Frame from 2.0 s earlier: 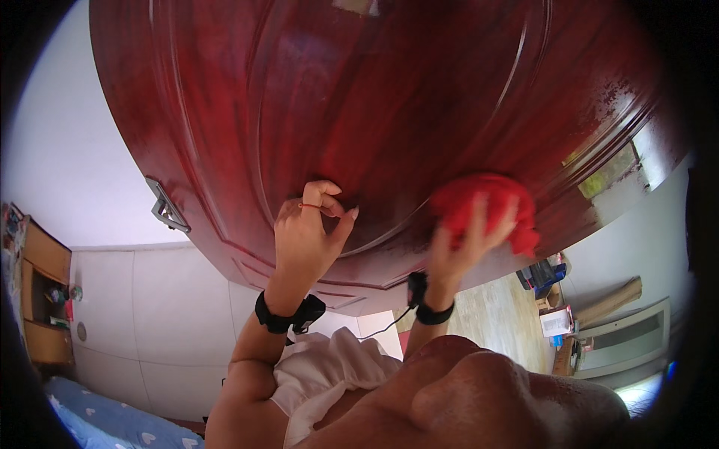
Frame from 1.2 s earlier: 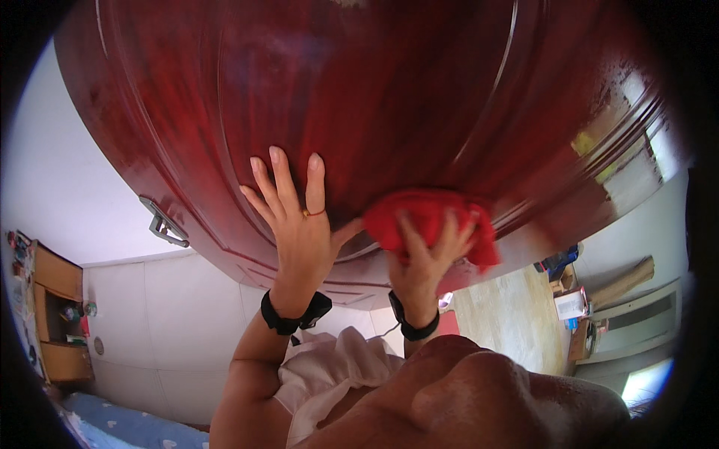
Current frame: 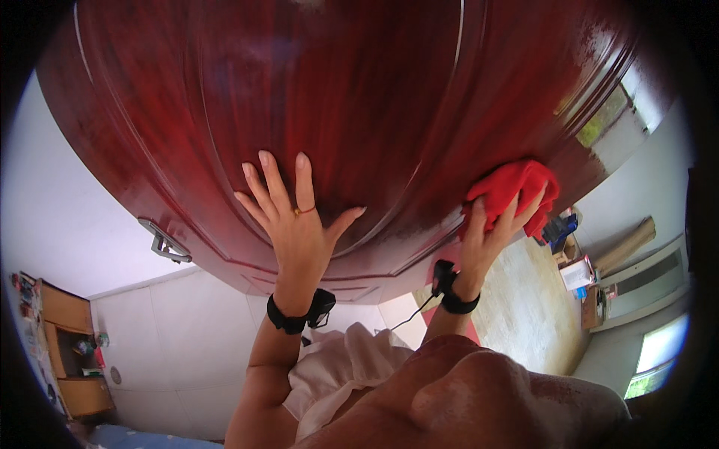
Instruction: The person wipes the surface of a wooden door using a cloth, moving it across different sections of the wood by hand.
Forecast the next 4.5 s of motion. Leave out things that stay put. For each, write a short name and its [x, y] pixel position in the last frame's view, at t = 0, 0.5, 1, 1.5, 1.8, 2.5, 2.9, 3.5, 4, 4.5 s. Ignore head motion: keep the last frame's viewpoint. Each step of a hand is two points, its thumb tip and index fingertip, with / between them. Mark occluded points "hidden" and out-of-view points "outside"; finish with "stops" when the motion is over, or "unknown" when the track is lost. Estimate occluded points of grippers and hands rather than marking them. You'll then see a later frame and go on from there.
red cloth: [512, 196] [485, 209] [411, 205] [497, 179] [469, 201] [428, 202] [461, 188] [520, 185] [506, 213] [435, 228]
right hand: [483, 200]/[513, 174] [447, 232]/[450, 204] [392, 228]/[384, 195] [486, 192]/[519, 172] [434, 224]/[434, 198] [393, 230]/[380, 202] [449, 199]/[464, 167] [498, 187]/[520, 171] [473, 222]/[479, 204] [416, 247]/[409, 228]

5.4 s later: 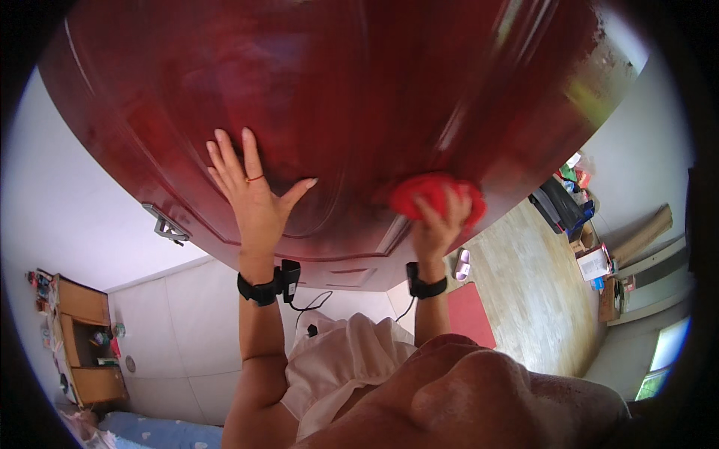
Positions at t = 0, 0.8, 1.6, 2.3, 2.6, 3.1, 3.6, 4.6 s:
red cloth: [438, 200] [366, 183] [416, 168] [393, 160] [296, 180] [342, 121] [302, 165] [236, 152]
right hand: [425, 216]/[417, 196] [349, 199]/[343, 177] [369, 182]/[382, 160] [357, 173]/[361, 148] [294, 202]/[278, 169] [314, 140]/[342, 103] [284, 185]/[272, 153] [237, 175]/[223, 136]

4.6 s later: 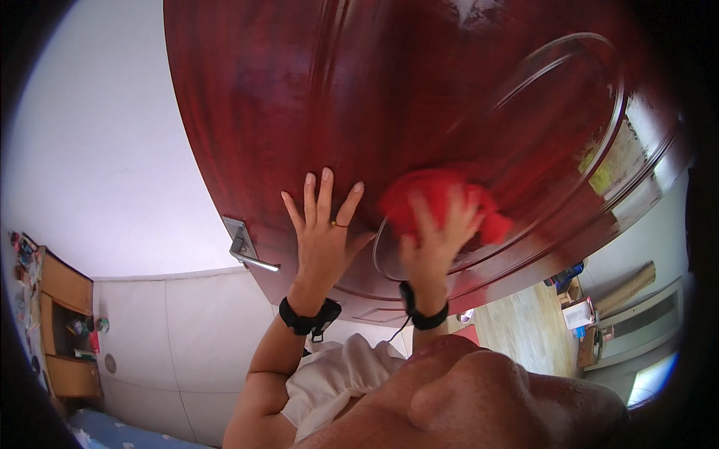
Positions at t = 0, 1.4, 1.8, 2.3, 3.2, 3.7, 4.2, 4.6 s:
red cloth: [442, 207] [386, 226] [452, 196] [399, 233] [438, 173] [340, 221] [358, 210] [373, 190]
left hand: [367, 231]/[362, 184] [345, 239]/[350, 196] [352, 240]/[356, 199] [349, 243]/[358, 203] [347, 245]/[350, 204] [307, 248]/[295, 219] [304, 234]/[268, 182] [304, 233]/[269, 179]
right hand: [424, 225]/[438, 188] [370, 242]/[364, 211] [419, 220]/[429, 183] [375, 255]/[366, 226] [404, 204]/[405, 156] [327, 248]/[311, 221] [343, 228]/[329, 194] [341, 226]/[325, 196]

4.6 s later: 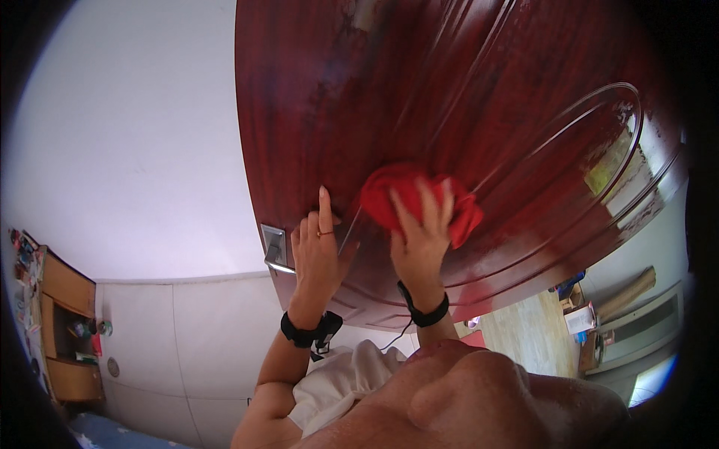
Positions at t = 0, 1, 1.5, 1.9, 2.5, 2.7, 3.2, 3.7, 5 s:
red cloth: [420, 203] [394, 220] [368, 252] [310, 253] [389, 209] [338, 183] [339, 196] [338, 112] [376, 149]
left hand: [347, 243]/[318, 190] [350, 253]/[325, 195] [345, 261]/[326, 212] [307, 247]/[302, 224] [392, 218]/[387, 179] [357, 198]/[352, 160] [347, 199]/[322, 163] [340, 119]/[340, 48] [400, 177]/[379, 119]
right hand: [387, 237]/[376, 208] [383, 237]/[370, 210] [364, 262]/[364, 232] [354, 277]/[347, 242] [430, 224]/[440, 206] [432, 223]/[440, 207] [433, 223]/[440, 206] [437, 227]/[445, 211] [437, 233]/[440, 215]

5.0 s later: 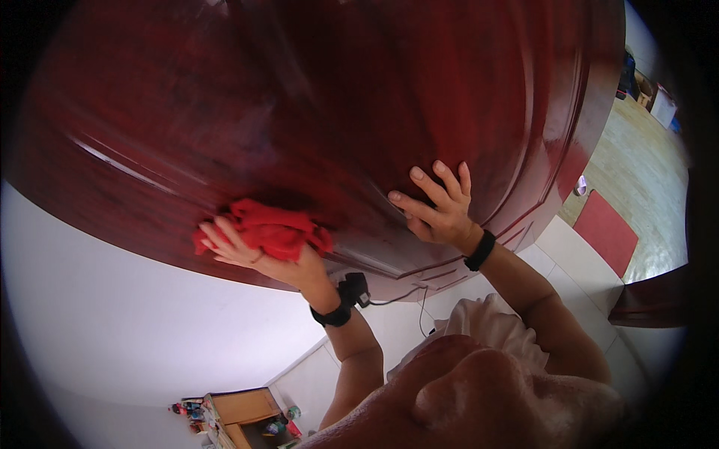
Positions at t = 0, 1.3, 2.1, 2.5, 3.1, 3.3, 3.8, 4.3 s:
red cloth: [265, 230] [449, 203] [495, 180] [540, 129] [524, 86] [553, 124] [548, 74] [523, 155]
left hand: [313, 217]/[243, 213] [469, 203]/[447, 175] [521, 187]/[491, 157] [545, 129]/[520, 90] [532, 94]/[507, 50] [565, 130]/[541, 92] [557, 84]/[531, 37] [550, 176]/[546, 155]
right hand: [414, 205]/[393, 196] [517, 185]/[508, 178] [541, 160]/[535, 149] [537, 169]/[534, 156] [537, 164]/[531, 150] [532, 169]/[531, 152] [562, 159]/[563, 143] [551, 185]/[547, 158]

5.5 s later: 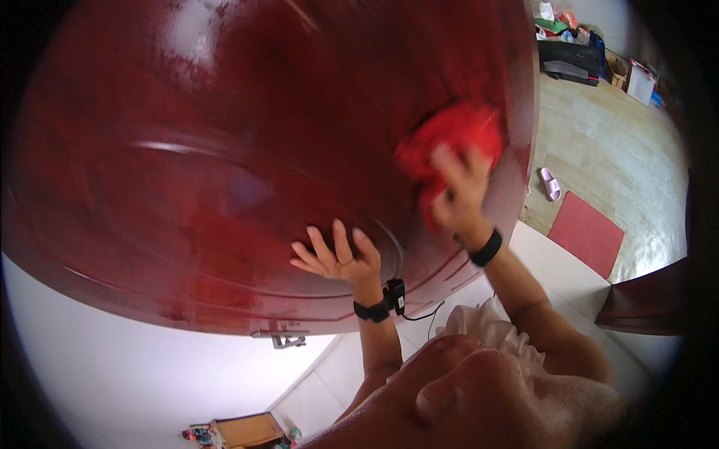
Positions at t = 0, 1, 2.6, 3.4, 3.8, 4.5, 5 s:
red cloth: [451, 152] [448, 213] [507, 129] [527, 147] [519, 126] [421, 186] [500, 97]
left hand: [354, 226]/[333, 217] [355, 226]/[343, 212] [346, 231]/[336, 218] [347, 230]/[338, 215] [355, 224]/[354, 208] [370, 226]/[378, 216] [284, 266]/[269, 255]
right hand: [456, 166]/[445, 132] [443, 232]/[428, 225] [495, 139]/[505, 102] [523, 149]/[536, 125] [516, 120]/[532, 88] [416, 195]/[416, 163] [469, 135]/[485, 106]

